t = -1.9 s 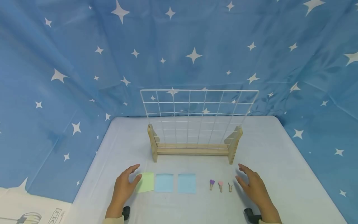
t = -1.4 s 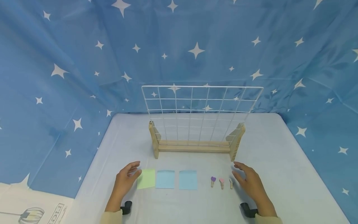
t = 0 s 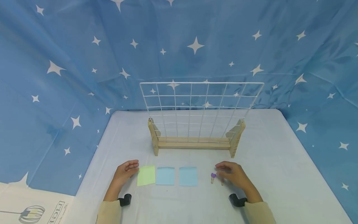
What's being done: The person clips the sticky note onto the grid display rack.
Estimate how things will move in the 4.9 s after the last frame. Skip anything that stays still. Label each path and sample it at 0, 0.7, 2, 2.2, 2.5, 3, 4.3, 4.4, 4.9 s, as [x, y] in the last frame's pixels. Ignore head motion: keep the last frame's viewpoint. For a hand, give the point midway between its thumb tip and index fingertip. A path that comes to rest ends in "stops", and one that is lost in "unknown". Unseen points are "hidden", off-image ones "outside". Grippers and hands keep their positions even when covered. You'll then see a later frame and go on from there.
green sticky note: [147, 175] [147, 175] [145, 175] [144, 175] [143, 173] [143, 171] [148, 166] [149, 166] [152, 164]
purple heart clothespin: [213, 177] [213, 177] [214, 174] [215, 174] [217, 170] [219, 166] [222, 159] stops
left hand: [140, 166] [141, 169] [139, 169] [138, 168] [136, 169] [136, 166] [142, 158] [142, 157] [146, 156]
right hand: [219, 171] [216, 176] [220, 175] [221, 173] [221, 170] [223, 166] [224, 159] stops

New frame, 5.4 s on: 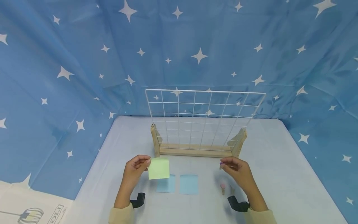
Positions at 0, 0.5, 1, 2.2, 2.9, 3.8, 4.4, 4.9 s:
green sticky note: [159, 169] [161, 165] [163, 163] [164, 156] [164, 153] [163, 150] [165, 148] [165, 145]
purple heart clothespin: [221, 165] [221, 165] [220, 163] [215, 155] [212, 149] [209, 146] [205, 143] [203, 140]
left hand: [153, 160] [155, 157] [156, 155] [157, 147] [157, 144] [156, 141] [157, 139] [158, 135]
right hand: [225, 164] [224, 163] [223, 162] [218, 154] [215, 149] [211, 145] [208, 143] [206, 140]

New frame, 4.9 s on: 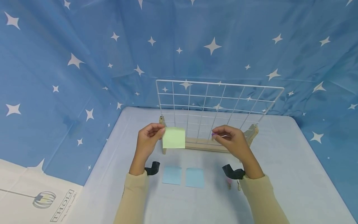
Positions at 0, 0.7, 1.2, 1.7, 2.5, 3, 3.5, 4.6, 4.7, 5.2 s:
green sticky note: [174, 138] [171, 133] [174, 132] [175, 130] [175, 126] [176, 124] [178, 120] [180, 112] [180, 111] [181, 109]
purple heart clothespin: [213, 135] [211, 131] [206, 129] [204, 128] [203, 126] [203, 123] [201, 119] [199, 112] [199, 112] [197, 108]
left hand: [166, 129] [164, 124] [166, 122] [167, 120] [167, 118] [169, 115] [170, 111] [172, 102] stops
right hand: [216, 135] [213, 130] [209, 128] [207, 128] [206, 125] [206, 121] [204, 118] [202, 110] [202, 110] [200, 106]

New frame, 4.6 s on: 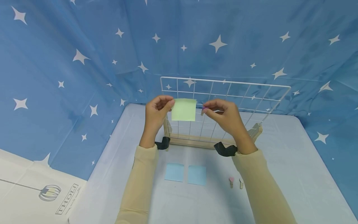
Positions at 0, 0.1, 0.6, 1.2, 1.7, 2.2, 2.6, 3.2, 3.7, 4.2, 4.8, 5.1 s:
green sticky note: [184, 110] [184, 110] [185, 107] [185, 106] [185, 104] [185, 103] [185, 103] [185, 102] [184, 100] [185, 99] [185, 102] [185, 102]
purple heart clothespin: [203, 111] [203, 110] [201, 107] [199, 101] [195, 97] [192, 93] [191, 91] [188, 91] stops
left hand: [176, 100] [177, 100] [177, 98] [177, 96] [178, 95] [178, 93] [178, 93] [178, 92] [178, 92] [178, 92] [175, 94] [171, 98]
right hand: [206, 109] [206, 108] [204, 104] [202, 99] [199, 95] [197, 91] [194, 88] [190, 87] [189, 86] [189, 85] [193, 87] [195, 91]

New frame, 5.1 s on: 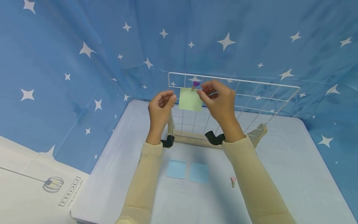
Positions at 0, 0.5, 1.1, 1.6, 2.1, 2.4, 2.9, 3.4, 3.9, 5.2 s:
left hand: [178, 95] [181, 103] [183, 108] [180, 114] [181, 120] [181, 123] [181, 127] [183, 131] [184, 136] [182, 146]
right hand: [203, 89] [209, 99] [214, 107] [216, 111] [220, 117] [222, 121] [225, 126] [227, 132] [231, 138] [240, 155]

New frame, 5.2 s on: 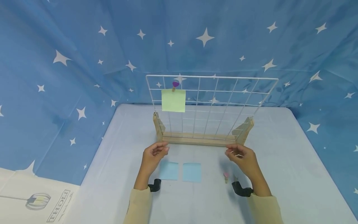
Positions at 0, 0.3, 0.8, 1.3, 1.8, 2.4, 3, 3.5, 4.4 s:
blue sticky note: [169, 171] [169, 171] [169, 171] [169, 171] [169, 171] [169, 171] [170, 171] [169, 169] [165, 164]
pink heart clothespin: [226, 177] [226, 177] [226, 177] [226, 177] [226, 177] [226, 177] [227, 177] [228, 177] [231, 168]
left hand: [171, 147] [171, 151] [170, 156] [169, 157] [165, 158] [164, 164] [165, 164] [162, 163] [160, 158]
right hand: [229, 151] [230, 157] [230, 165] [231, 169] [231, 172] [230, 175] [230, 177] [231, 177] [234, 167]

